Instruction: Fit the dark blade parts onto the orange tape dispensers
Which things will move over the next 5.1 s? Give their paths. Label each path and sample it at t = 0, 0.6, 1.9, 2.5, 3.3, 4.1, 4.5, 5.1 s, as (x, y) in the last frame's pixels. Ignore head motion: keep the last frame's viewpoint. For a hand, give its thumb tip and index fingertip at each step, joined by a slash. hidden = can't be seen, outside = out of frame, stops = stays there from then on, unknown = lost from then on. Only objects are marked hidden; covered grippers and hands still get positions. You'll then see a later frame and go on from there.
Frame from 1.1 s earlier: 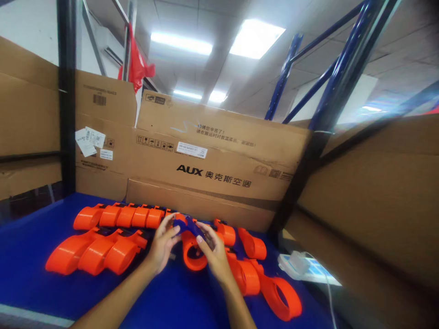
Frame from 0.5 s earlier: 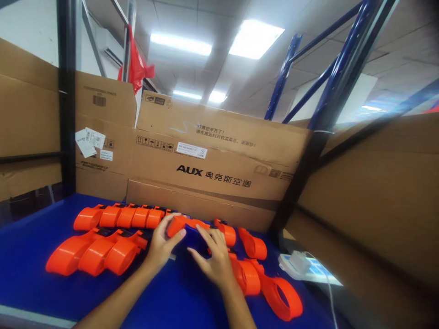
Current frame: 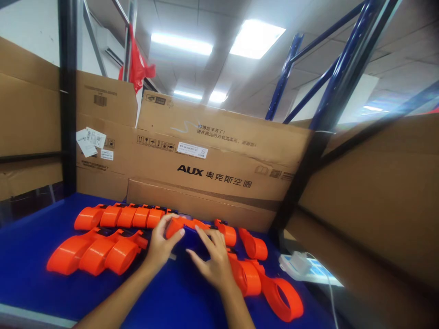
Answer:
orange tape dispenser: (180, 228) (196, 258) (248, 232) (241, 236) (242, 240) stops
orange tape dispenser: (254, 246) (254, 246) hidden hidden (257, 251) (233, 213) (184, 237) (175, 239)
dark blue plastic guard: (193, 240) (193, 232) hidden hidden hidden hidden hidden hidden
left hand: (183, 229)/(177, 215) (182, 227)/(184, 222) (178, 221)/(180, 226) (176, 221)/(180, 226) (175, 220)/(178, 226) (182, 225)/(184, 223) (179, 222)/(181, 221) (174, 220)/(175, 218)
right hand: (192, 248)/(197, 225) (208, 234)/(194, 234) (253, 218)/(261, 217) (238, 229)/(243, 232) (255, 237)/(259, 235) (232, 212)/(239, 208) (184, 240)/(188, 227) (193, 272)/(198, 253)

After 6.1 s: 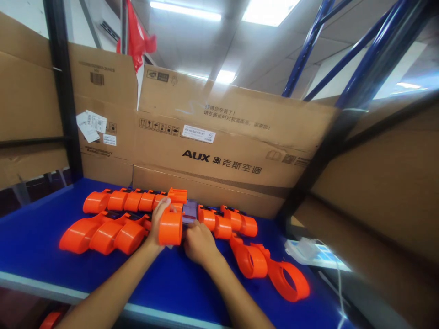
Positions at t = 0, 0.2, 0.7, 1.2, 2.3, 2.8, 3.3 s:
orange tape dispenser: (171, 222) (173, 225) (184, 235) (183, 239) (187, 243) stops
thin metal blade: hidden (188, 232) (209, 214) (210, 209) (208, 211) (204, 210) (200, 209)
left hand: (170, 198)/(169, 209) (173, 200)/(172, 208) (185, 206)/(184, 208) (188, 210)/(186, 209) (191, 212)/(189, 210) stops
right hand: (188, 239)/(186, 237) (194, 235)/(194, 234) (213, 215)/(214, 218) (215, 212)/(214, 210) (214, 214)/(212, 213) (212, 214)/(211, 212) (211, 216)/(208, 216)

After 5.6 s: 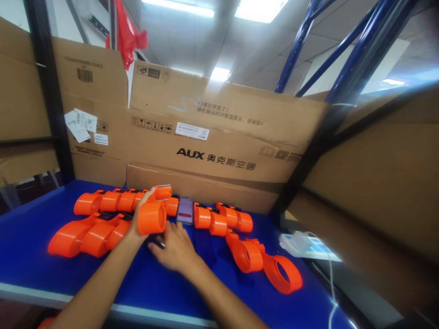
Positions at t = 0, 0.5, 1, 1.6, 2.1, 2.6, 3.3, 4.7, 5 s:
orange tape dispenser: (152, 215) (160, 221) (168, 229) (175, 237) (179, 244) (177, 244) (176, 245) (177, 247) (177, 250)
thin metal blade: (163, 186) (170, 190) (178, 194) hidden hidden hidden hidden hidden hidden
black blade cover: (159, 242) (180, 221) (199, 202) (188, 203) (184, 208) (183, 208) (184, 209) (186, 209) (187, 211)
right hand: (152, 244)/(158, 228) (161, 239)/(161, 229) (198, 202)/(196, 209) (194, 210)/(191, 201) (191, 213)/(187, 204) (219, 233)/(216, 236) (226, 246)/(221, 243) (195, 218)/(198, 223) (192, 220)/(198, 227)

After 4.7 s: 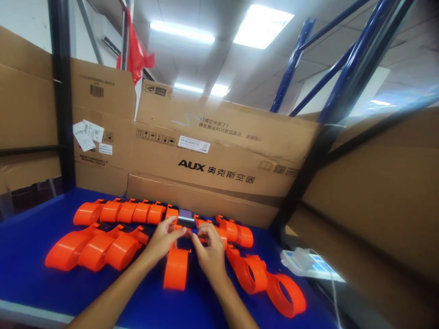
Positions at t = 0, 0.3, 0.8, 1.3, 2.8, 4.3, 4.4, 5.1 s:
orange tape dispenser: (176, 262) (176, 265) (176, 265) (181, 274) hidden (197, 257) stops
left hand: (187, 228)/(183, 218) (188, 229)/(186, 220) (188, 228)/(187, 222) (195, 244)/(197, 225) unknown
right hand: (195, 232)/(198, 237) (192, 234)/(198, 241) (195, 236)/(200, 241) (205, 226)/(200, 219) (211, 253)/(212, 257) (202, 235)/(202, 225) stops

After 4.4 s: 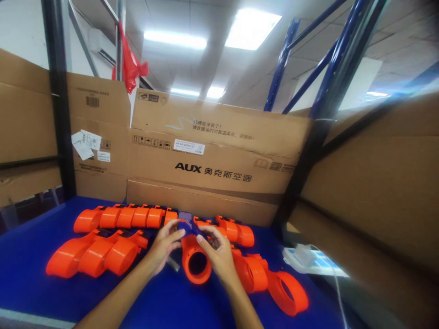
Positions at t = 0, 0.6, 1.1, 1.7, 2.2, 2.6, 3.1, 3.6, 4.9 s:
orange tape dispenser: (195, 258) (193, 256) (180, 229) (176, 231) (194, 261) (190, 251) (200, 223) (266, 225) (260, 241)
black blade cover: hidden hidden hidden hidden (184, 224) (174, 217) (181, 202) hidden hidden
dark blue plastic guard: (189, 228) (187, 229) (196, 240) (193, 243) (196, 230) (184, 230) (186, 208) hidden hidden
left hand: (184, 230)/(184, 219) (183, 229)/(182, 218) (180, 231)/(182, 213) (185, 234)/(182, 220) (179, 236)/(186, 223) (179, 225)/(177, 226) (173, 218)/(176, 219) (181, 226)/(182, 229) (180, 226)/(181, 229)
right hand: (198, 236)/(199, 227) (196, 236)/(197, 228) (190, 247)/(196, 223) (189, 250)/(194, 225) (203, 236)/(193, 237) (207, 235)/(196, 228) (210, 226)/(213, 215) (264, 220)/(277, 228) (274, 275)/(277, 273)

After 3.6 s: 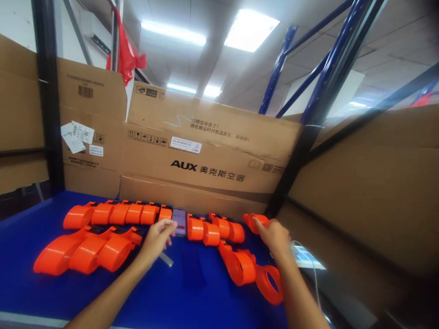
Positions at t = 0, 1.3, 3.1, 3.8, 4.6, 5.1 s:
orange tape dispenser: (257, 222) (251, 236) stops
orange tape dispenser: (269, 283) (274, 290) (165, 248) (172, 256) (169, 263) (176, 257)
left hand: (176, 223)/(176, 225) (175, 223)/(176, 225) (171, 216)/(170, 233) (176, 222)/(177, 233) stops
right hand: (254, 218)/(265, 225) (262, 268)/(264, 266) (194, 224)/(192, 230) (200, 218)/(199, 227) (197, 222)/(195, 229) (201, 220)/(196, 220)

